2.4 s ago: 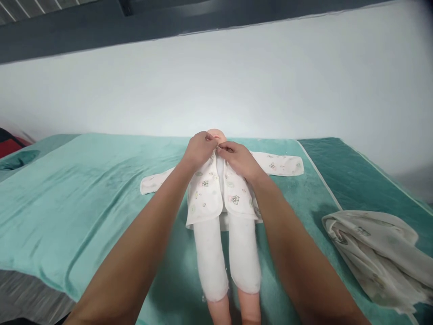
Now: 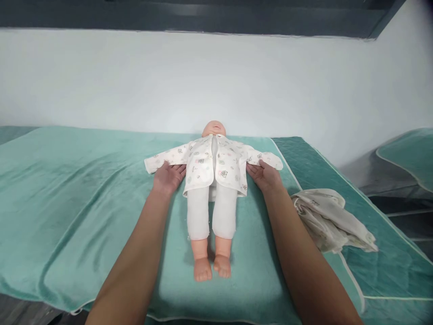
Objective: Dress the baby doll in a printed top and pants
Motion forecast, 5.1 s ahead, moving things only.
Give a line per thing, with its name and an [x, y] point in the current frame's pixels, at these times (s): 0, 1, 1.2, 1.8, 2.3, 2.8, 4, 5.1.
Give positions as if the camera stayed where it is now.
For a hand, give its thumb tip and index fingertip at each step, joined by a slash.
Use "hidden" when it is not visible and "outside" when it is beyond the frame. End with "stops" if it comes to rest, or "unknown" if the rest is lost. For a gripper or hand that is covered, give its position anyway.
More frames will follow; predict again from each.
printed baby top: [214, 162] [214, 162] [216, 163] [213, 167] [212, 163] [217, 171] [210, 187] [210, 187]
printed baby pants: [330, 220] [330, 220] [330, 220] [330, 220] [318, 212] [302, 215] [205, 225] [221, 282]
left hand: [168, 160]/[179, 155] [199, 195]/[194, 178] [188, 185]/[188, 183] [33, 303]/[34, 293] [235, 185]/[234, 168] [265, 219]/[270, 197] [162, 226]/[156, 196] unknown
right hand: [259, 161]/[255, 157] [293, 223]/[294, 207] [293, 231]/[296, 211] [318, 238]/[335, 217] [325, 242]/[334, 235] [325, 234]/[325, 229] [227, 220]/[228, 211] unknown

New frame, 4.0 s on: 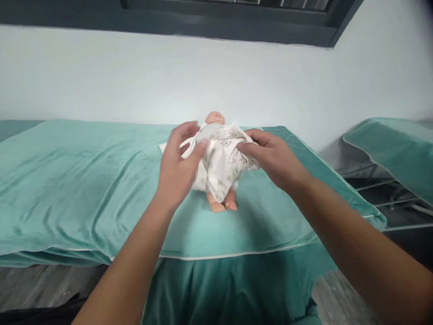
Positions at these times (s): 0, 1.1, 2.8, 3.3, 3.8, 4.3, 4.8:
printed baby pants: [222, 158] [237, 166] [231, 172] [230, 175] [222, 184] [225, 216] [228, 213]
left hand: [206, 144]/[201, 131] [257, 119]/[245, 123] [245, 170]/[244, 149] [239, 154]/[241, 149] [229, 165]/[229, 165] [235, 200]/[236, 194] [242, 193]/[244, 188]
right hand: [237, 146]/[236, 146] [270, 95]/[256, 125] [251, 117]/[235, 127] [247, 137]/[229, 139] [242, 164]/[231, 162] [234, 199]/[228, 191] [244, 190]/[235, 185]

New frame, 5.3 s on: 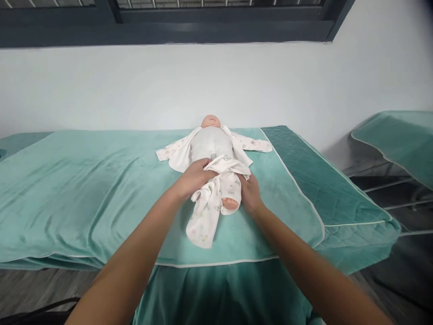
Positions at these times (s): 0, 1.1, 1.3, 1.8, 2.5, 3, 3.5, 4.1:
printed baby pants: [216, 194] [205, 181] [206, 183] [203, 185] [207, 187] [208, 182] stops
left hand: [220, 176]/[220, 173] [190, 158]/[200, 160] [196, 165]/[202, 163] [199, 162]/[192, 163] [201, 168]/[200, 162] [194, 161]/[192, 164] [190, 160]/[192, 162] [194, 167]/[201, 168]
right hand: [236, 172]/[232, 168] [201, 158]/[201, 159] [203, 159]/[206, 158] [200, 169]/[197, 164] [200, 162]/[198, 159] [202, 159]/[197, 155] [198, 166]/[193, 163] [200, 162]/[194, 160]

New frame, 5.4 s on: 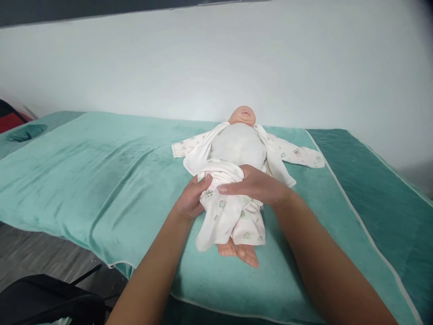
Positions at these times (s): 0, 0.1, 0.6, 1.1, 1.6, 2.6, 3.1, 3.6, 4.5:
printed baby pants: [230, 208] [229, 206] [238, 229] [238, 246] [232, 243] [224, 234] [220, 227] [223, 210] [230, 199]
left hand: [214, 173]/[221, 170] [219, 176]/[226, 175] [234, 228]/[232, 217] [232, 268]/[221, 244] [218, 254]/[217, 240] [205, 223]/[204, 207] [201, 194]/[199, 202] [203, 169]/[195, 178] [209, 169]/[207, 171]
right hand: [219, 193]/[211, 184] [219, 186]/[210, 180] [231, 219]/[230, 206] [234, 228]/[233, 221] [227, 229]/[237, 219] [231, 222]/[218, 215] [227, 225]/[217, 211] [229, 198]/[230, 199] [254, 154]/[254, 158]

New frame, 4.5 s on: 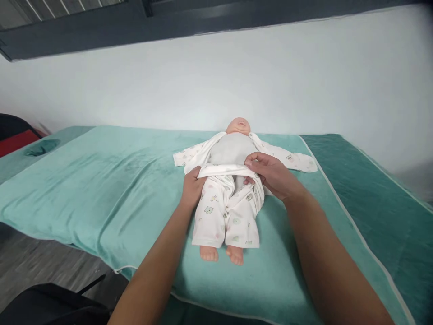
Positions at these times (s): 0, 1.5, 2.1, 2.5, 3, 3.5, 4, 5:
printed baby pants: [227, 204] [225, 209] [225, 209] [225, 209] [225, 209] [225, 214] [224, 210] [226, 207]
left hand: [207, 176]/[206, 179] [203, 153]/[200, 154] [184, 150]/[183, 155] [180, 158]/[178, 161] [203, 157]/[201, 159] [210, 191]/[212, 186] [215, 170]/[213, 173] [218, 176]/[216, 171]
right hand: [246, 162]/[247, 166] [263, 158]/[270, 155] [280, 153]/[282, 156] [303, 171]/[306, 174] [254, 174]/[257, 178] [246, 195]/[250, 189] [242, 196]/[239, 189] [251, 173]/[253, 172]

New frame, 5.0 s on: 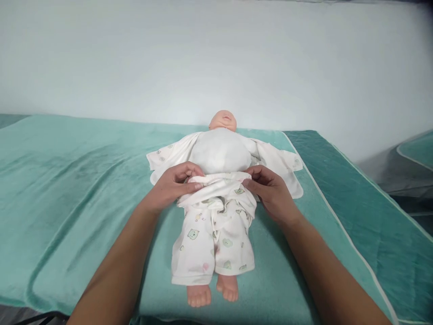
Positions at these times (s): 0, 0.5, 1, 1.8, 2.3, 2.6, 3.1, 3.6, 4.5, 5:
printed baby pants: [214, 223] [218, 213] [218, 214] [217, 209] [219, 204] [218, 206] [218, 209] stops
left hand: [203, 186]/[200, 179] [190, 161]/[179, 158] [197, 169]/[195, 169] [196, 153]/[193, 153] [192, 148]/[188, 150] [195, 162]/[194, 162] [205, 162]/[206, 159] [205, 157]/[207, 157] [199, 154]/[203, 159] [198, 150]/[202, 155]
right hand: [243, 180]/[245, 178] [260, 163]/[262, 166] [254, 166]/[256, 165] [246, 163]/[248, 160] unknown

